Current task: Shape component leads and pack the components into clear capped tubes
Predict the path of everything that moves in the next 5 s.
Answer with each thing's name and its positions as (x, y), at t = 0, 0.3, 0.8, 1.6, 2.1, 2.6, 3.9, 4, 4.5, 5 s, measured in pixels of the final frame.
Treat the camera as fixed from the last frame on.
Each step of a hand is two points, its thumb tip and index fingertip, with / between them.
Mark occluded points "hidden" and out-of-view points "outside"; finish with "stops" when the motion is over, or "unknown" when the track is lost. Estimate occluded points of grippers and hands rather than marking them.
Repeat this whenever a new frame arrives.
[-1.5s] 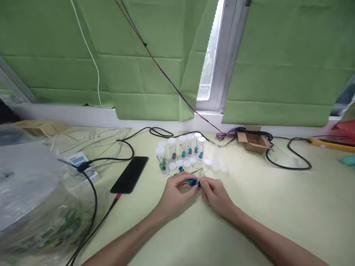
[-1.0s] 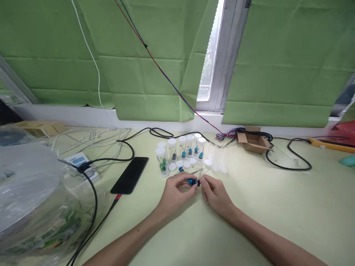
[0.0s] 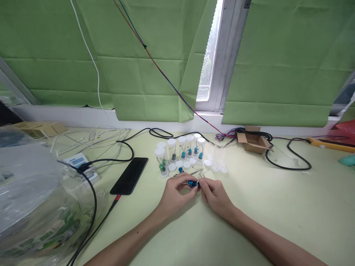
right hand: (200, 179)/(205, 196) (200, 178)/(206, 196) (198, 182)/(198, 189) (201, 180)/(203, 196) (198, 181)/(198, 189) (200, 179)/(200, 195) (199, 180)/(200, 188) (199, 180)/(202, 190) (202, 178)/(204, 194) (200, 179)/(202, 189)

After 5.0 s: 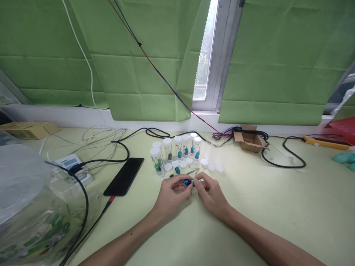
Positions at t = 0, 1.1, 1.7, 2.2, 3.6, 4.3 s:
left hand: (195, 185)/(195, 181) (197, 190)/(198, 183) (185, 173)/(193, 176) (186, 174)/(192, 180) (186, 172)/(190, 181) (189, 175)/(192, 185)
right hand: (195, 179)/(197, 189) (197, 178)/(201, 193) (193, 184)/(192, 180) (193, 184)/(193, 185) (192, 184)/(191, 182) (194, 181)/(200, 193)

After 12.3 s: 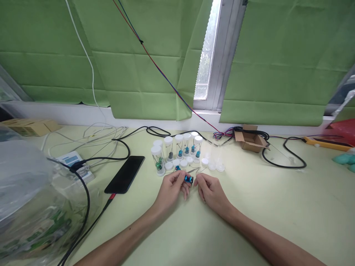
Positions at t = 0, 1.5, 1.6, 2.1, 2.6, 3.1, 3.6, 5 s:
blue component with metal leads: (189, 180) (192, 192) (192, 190) (188, 180) (190, 180) (191, 181) stops
clear plastic tube with white end cap: (221, 160) (221, 160) (221, 160) (221, 160) (221, 160) (222, 160) (211, 186) (180, 176)
left hand: (188, 170)/(192, 179) (195, 192)/(201, 197) (195, 191)/(201, 195) (192, 187)/(198, 192) (189, 185)/(199, 187) (192, 187)/(202, 184) (193, 185)/(196, 189) (186, 175)/(184, 171)
right hand: (197, 173)/(196, 187) (199, 177)/(198, 182) (200, 176)/(200, 182) (223, 157)/(225, 155) (222, 157)/(232, 147) (227, 154)/(236, 149) (204, 184)/(213, 172) (199, 174)/(191, 172)

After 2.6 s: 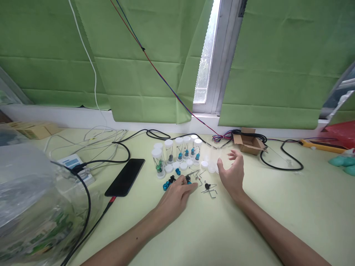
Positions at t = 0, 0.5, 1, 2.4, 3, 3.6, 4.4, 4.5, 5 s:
blue component with metal leads: (190, 183) (191, 183) (194, 185) (193, 185) (194, 187) (194, 187) (205, 171) (205, 171) (197, 179)
clear plastic tube with white end cap: (221, 161) (221, 163) (210, 187) (180, 178) (181, 178) (182, 179) (192, 183) stops
left hand: (189, 188)/(199, 189) (192, 190)/(202, 187) (193, 187)/(196, 191) (186, 177)/(184, 173) (187, 179)/(185, 174) (189, 180)/(187, 173) (189, 189)/(192, 178) (189, 189)/(192, 178) (189, 190)/(195, 180)
right hand: (221, 159)/(231, 150) (226, 157)/(234, 152) (204, 186)/(213, 174) (199, 177)/(191, 174) (197, 177)/(192, 177) (199, 175)/(198, 178) (219, 160)/(219, 163) (218, 160)/(219, 163) (209, 164)/(210, 166)

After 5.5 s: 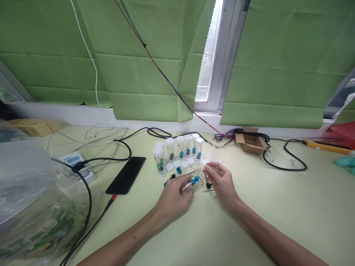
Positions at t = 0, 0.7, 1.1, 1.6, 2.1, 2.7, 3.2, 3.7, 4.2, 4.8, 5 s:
blue component with metal leads: (195, 180) (194, 181) (192, 182) (191, 181) (191, 183) (190, 183) (189, 183) (189, 184) (185, 187) stops
right hand: (208, 166)/(208, 166) (206, 168)/(206, 167) (204, 169)/(207, 168) (208, 165)/(209, 170) (207, 166)/(209, 173) (206, 167)/(210, 175) (206, 167)/(210, 176) (206, 168)/(210, 177) (202, 171)/(207, 180) (205, 176)/(200, 178) (205, 179)/(199, 181)

